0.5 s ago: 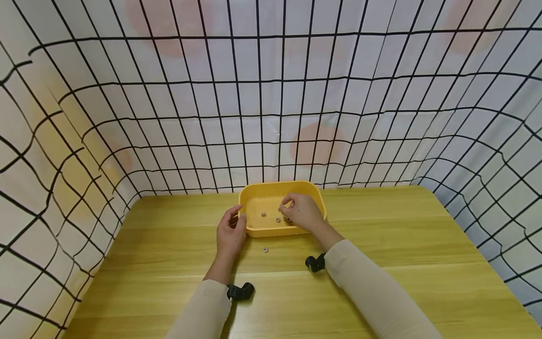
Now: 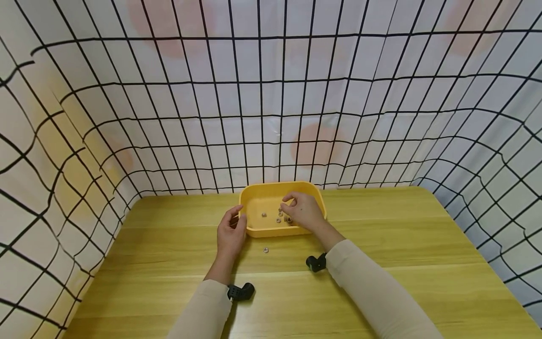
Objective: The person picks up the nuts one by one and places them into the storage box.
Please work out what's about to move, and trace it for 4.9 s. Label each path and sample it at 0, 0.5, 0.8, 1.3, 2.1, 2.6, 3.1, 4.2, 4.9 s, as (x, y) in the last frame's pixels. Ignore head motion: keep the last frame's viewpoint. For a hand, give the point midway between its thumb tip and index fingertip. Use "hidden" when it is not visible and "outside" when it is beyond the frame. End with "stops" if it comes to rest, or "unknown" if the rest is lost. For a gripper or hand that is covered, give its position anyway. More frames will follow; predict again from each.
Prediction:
right hand: (285, 204) (285, 202) (286, 200) (289, 201) (286, 209) (284, 218) (281, 230) (279, 247) (272, 253)

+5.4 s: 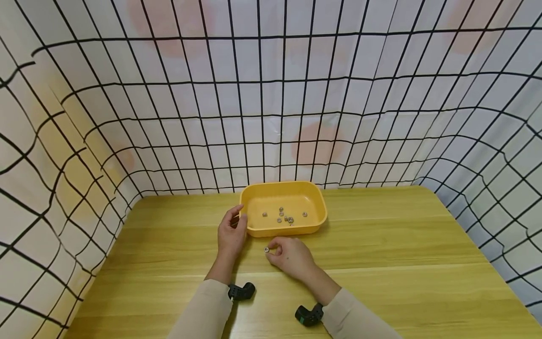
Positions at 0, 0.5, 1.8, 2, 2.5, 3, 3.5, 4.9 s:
small silver hex nut: (267, 250) (266, 250) (269, 250) (271, 247) (278, 235) (281, 224) (281, 217) (276, 209)
right hand: (270, 252) (268, 250) (271, 251) (273, 248) (280, 238) (285, 225) (285, 218) (279, 209)

